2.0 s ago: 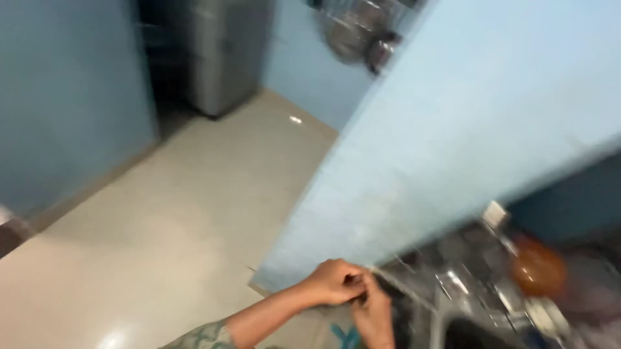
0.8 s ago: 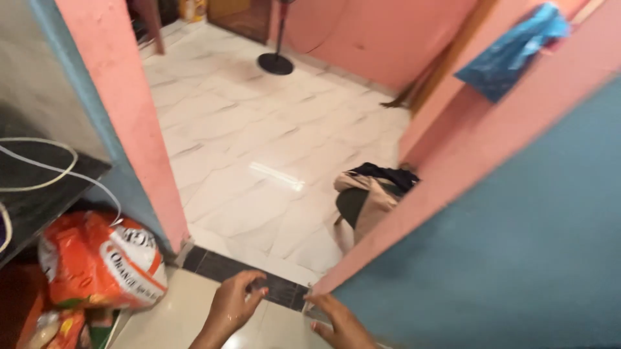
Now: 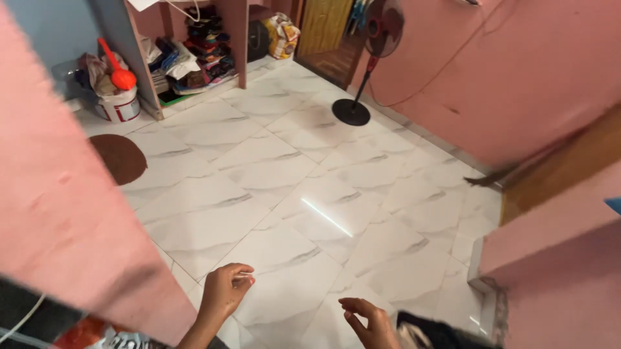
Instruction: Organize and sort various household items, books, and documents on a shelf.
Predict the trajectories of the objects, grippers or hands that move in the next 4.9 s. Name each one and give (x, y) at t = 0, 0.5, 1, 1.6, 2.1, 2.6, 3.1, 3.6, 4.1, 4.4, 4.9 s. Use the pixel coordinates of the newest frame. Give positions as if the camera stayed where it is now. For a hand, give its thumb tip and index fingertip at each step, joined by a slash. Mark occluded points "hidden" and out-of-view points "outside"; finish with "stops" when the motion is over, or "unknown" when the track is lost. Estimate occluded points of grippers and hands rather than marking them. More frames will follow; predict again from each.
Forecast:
left hand: (253, 282)/(251, 274) (267, 183)/(263, 182) (231, 149)/(212, 144) (200, 80)/(190, 79) (149, 59)/(134, 59) outside outside outside outside outside outside
right hand: (346, 316)/(342, 304) (329, 190)/(324, 188) (274, 109)/(269, 111) (241, 64)/(237, 68) (189, 48)/(187, 52) unknown

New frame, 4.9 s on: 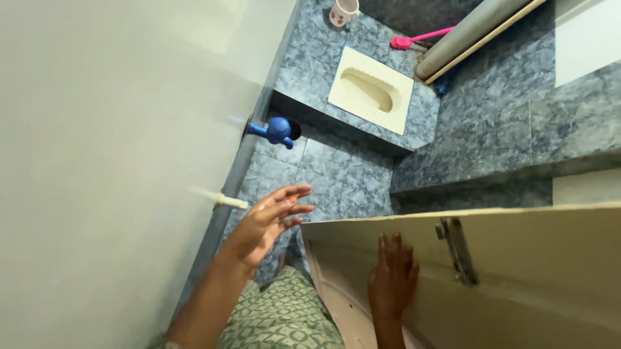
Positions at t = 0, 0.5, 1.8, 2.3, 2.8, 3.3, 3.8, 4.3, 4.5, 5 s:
pale yellow door: (446, 281) (422, 273) hidden hidden hidden hidden hidden hidden hidden hidden
left hand: (293, 200)/(307, 190) (315, 199)/(321, 198) (208, 321)/(220, 307) outside outside outside outside outside outside outside
right hand: (378, 267)/(382, 237) (380, 224)/(387, 198) (254, 265)/(238, 263) outside outside outside outside outside outside outside

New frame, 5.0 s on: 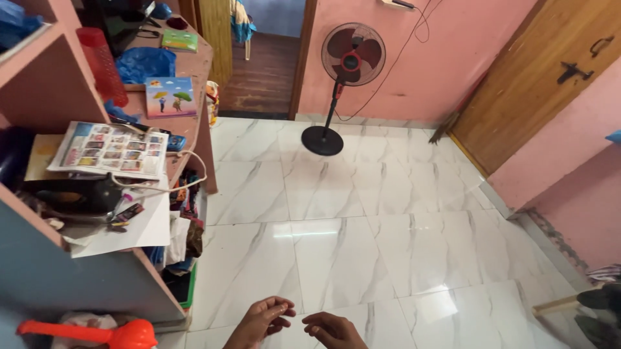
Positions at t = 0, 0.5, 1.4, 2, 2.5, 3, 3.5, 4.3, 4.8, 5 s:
green cartoon notebook: (180, 40) (180, 40) (180, 40) (180, 40) (180, 40) (180, 40) (180, 40) (181, 39) (200, 56) (201, 55)
left hand: (284, 306)/(290, 310) (253, 283)/(259, 284) (200, 211)/(206, 213) (236, 150)/(241, 152) (214, 107)/(217, 108) (201, 85)/(202, 85) (187, 69)/(188, 71) (192, 63)/(193, 66) (191, 67)/(193, 68) (191, 71)/(192, 72)
right hand: (311, 328)/(307, 324) (288, 295)/(283, 293) (220, 203)/(217, 205) (262, 145)/(259, 149) (254, 108)/(251, 112) (230, 79)/(228, 84) (208, 60)/(204, 62) (188, 55)/(187, 49) (210, 57)/(215, 52) (209, 55)/(208, 50)

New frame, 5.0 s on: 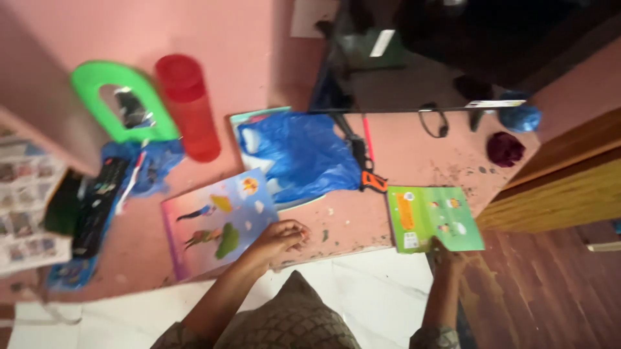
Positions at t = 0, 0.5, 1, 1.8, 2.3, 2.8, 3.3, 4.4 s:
green cartoon notebook: (434, 219) (467, 254) (304, 246) (196, 200) (227, 221) (242, 230) (193, 228) (20, 294)
blue and purple illustrated notebook: (221, 224) (225, 222) (229, 224) (247, 237) (221, 264) hidden hidden hidden
left hand: (303, 235)/(307, 236) (208, 248)/(214, 245) (206, 188)/(209, 193) (171, 215)/(169, 211) (217, 228)/(214, 219) (203, 227)/(190, 197) (150, 232)/(144, 199) outside
right hand: (437, 235)/(449, 231) (454, 286)/(479, 279) (313, 288)/(334, 267) (253, 253)/(261, 240) (275, 254)/(266, 248) (266, 247)/(267, 237) unknown

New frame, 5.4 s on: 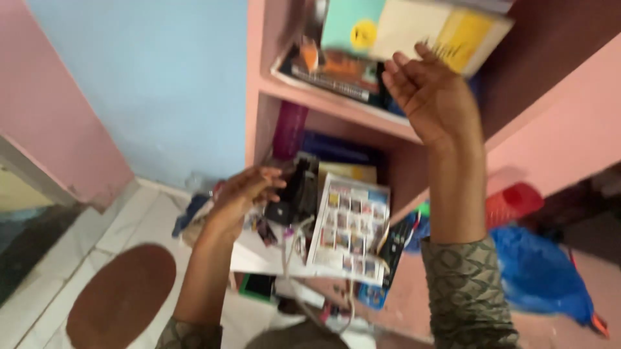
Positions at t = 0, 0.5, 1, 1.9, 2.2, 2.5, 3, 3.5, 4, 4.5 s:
printed magazine: (349, 229) (349, 229) (352, 230) (394, 243) (393, 252) (395, 255) (407, 261) (437, 320) outside outside
yellow book with folded white paper: (349, 172) (349, 172) (349, 172) (345, 196) (344, 199) (348, 199) (341, 200) (291, 256) outside outside
left hand: (268, 177)/(276, 173) (292, 216)/(293, 212) (329, 243)/(319, 223) (343, 211)/(340, 209) (330, 182)/(319, 190) (334, 178)/(325, 183) (329, 196)/(330, 182) (259, 281)/(271, 252) outside outside
right hand: (419, 63)/(415, 50) (385, 219)/(381, 213) (363, 273)/(370, 255) (428, 259)/(428, 246) (421, 265)/(431, 254) (416, 264)/(418, 254) (438, 279)/(439, 268) outside outside outside

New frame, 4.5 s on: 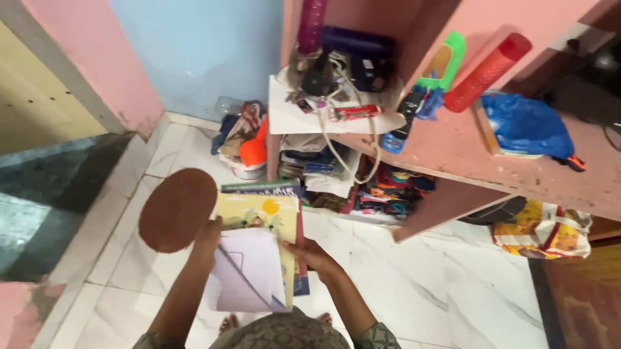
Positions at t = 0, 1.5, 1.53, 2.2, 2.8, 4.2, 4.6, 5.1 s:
printed magazine: (277, 218) (320, 173) (318, 171) hidden hidden hidden hidden hidden
yellow book with folded white paper: (254, 250) (311, 157) (308, 156) hidden hidden hidden hidden hidden
red toothpaste tube: (355, 112) (355, 112) (355, 112) (355, 112) (355, 112) (372, 91) (454, 32) (366, 102)
white iron power cord: (354, 170) (354, 170) (354, 170) (354, 170) (354, 170) (363, 158) (394, 45) (356, 42)
left hand: (221, 218)/(225, 222) (281, 174)/(278, 177) (281, 176)/(278, 180) (253, 207)/(252, 212) (288, 186)/(288, 186) (345, 129)/(346, 127) (345, 25)/(349, 17) (336, 41)/(318, 41)
right hand: (286, 242)/(285, 242) (339, 157)/(326, 151) (336, 155)/(324, 150) (294, 209)/(291, 214) (325, 218)/(320, 215) (391, 85)/(406, 81) (455, 37)/(469, 21) (365, 72)/(362, 71)

